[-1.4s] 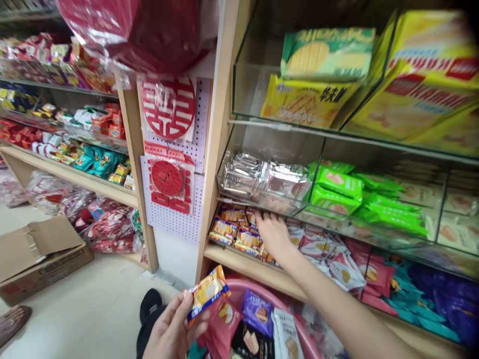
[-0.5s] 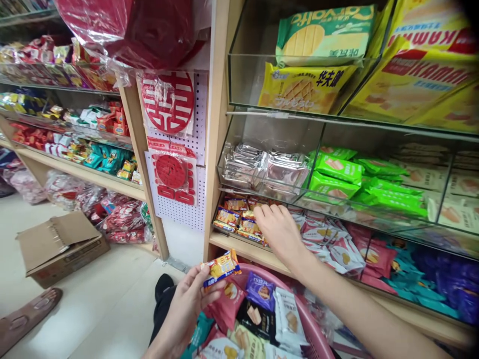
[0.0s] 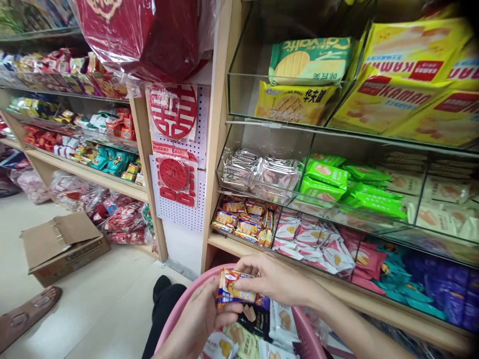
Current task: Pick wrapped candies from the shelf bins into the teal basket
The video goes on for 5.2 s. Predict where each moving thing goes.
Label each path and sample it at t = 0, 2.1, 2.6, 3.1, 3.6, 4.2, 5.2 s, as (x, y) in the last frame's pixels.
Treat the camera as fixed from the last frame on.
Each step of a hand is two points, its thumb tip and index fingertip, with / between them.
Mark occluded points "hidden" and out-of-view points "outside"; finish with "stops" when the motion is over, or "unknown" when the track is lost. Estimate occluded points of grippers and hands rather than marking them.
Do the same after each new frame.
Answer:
orange and blue cracker packet: hidden hidden hidden hidden hidden (302, 354) outside
left hand: (223, 275)/(233, 274) (180, 307)/(188, 295) unknown

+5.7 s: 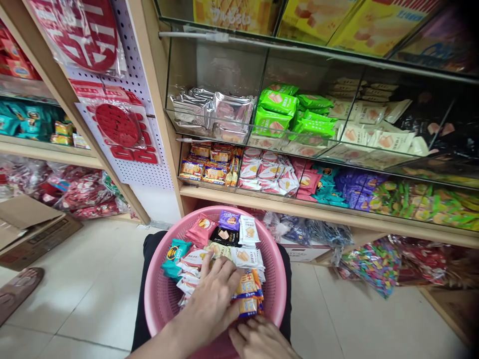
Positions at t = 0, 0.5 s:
right hand: (233, 345)/(232, 333) (217, 346)/(227, 319)

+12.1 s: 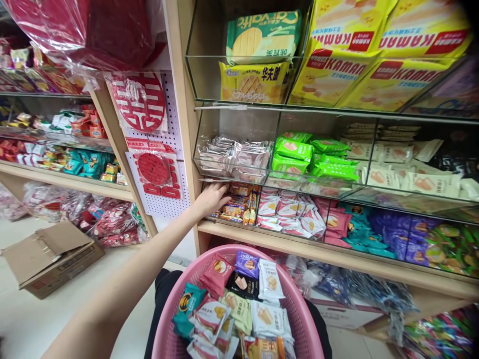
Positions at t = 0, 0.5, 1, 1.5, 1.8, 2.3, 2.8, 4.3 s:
left hand: (231, 198)/(229, 189) (241, 202)/(236, 200) (222, 206)/(222, 203) (230, 196)/(222, 194) (218, 212)/(217, 204) (145, 278)/(156, 266) (150, 289)/(159, 276) (241, 310)/(227, 271)

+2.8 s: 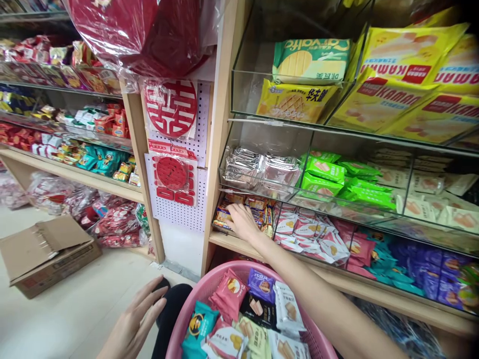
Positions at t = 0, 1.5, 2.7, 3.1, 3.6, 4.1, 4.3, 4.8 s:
orange and blue cracker packet: hidden hidden hidden hidden hidden (263, 247) (290, 335) outside
left hand: (162, 305)/(170, 289) (285, 351)/(261, 297) outside unknown
right hand: (227, 218)/(225, 213) outside/(334, 342) outside (259, 238)/(251, 219) (251, 227)/(244, 212) (260, 252)/(264, 242) (292, 334)/(284, 308) outside

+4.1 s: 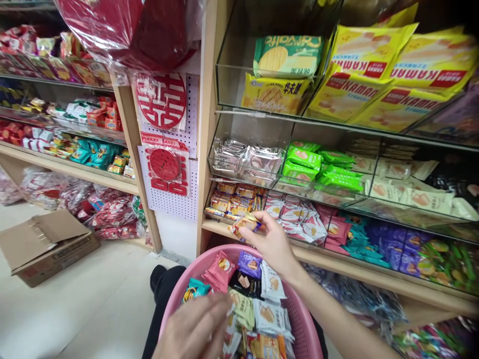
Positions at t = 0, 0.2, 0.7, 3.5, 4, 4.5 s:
orange and blue cracker packet: (245, 223) (263, 289) outside hidden hidden hidden
orange and blue cracker packet: hidden hidden hidden hidden (242, 190) (240, 205)
left hand: (221, 326)/(232, 305) (250, 318)/(252, 279) outside/(285, 334) unknown
right hand: (242, 227)/(246, 220) (264, 288)/(261, 273) (292, 358)/(284, 342) (253, 185)/(249, 182) (248, 189)/(248, 187) (248, 209)/(251, 213)

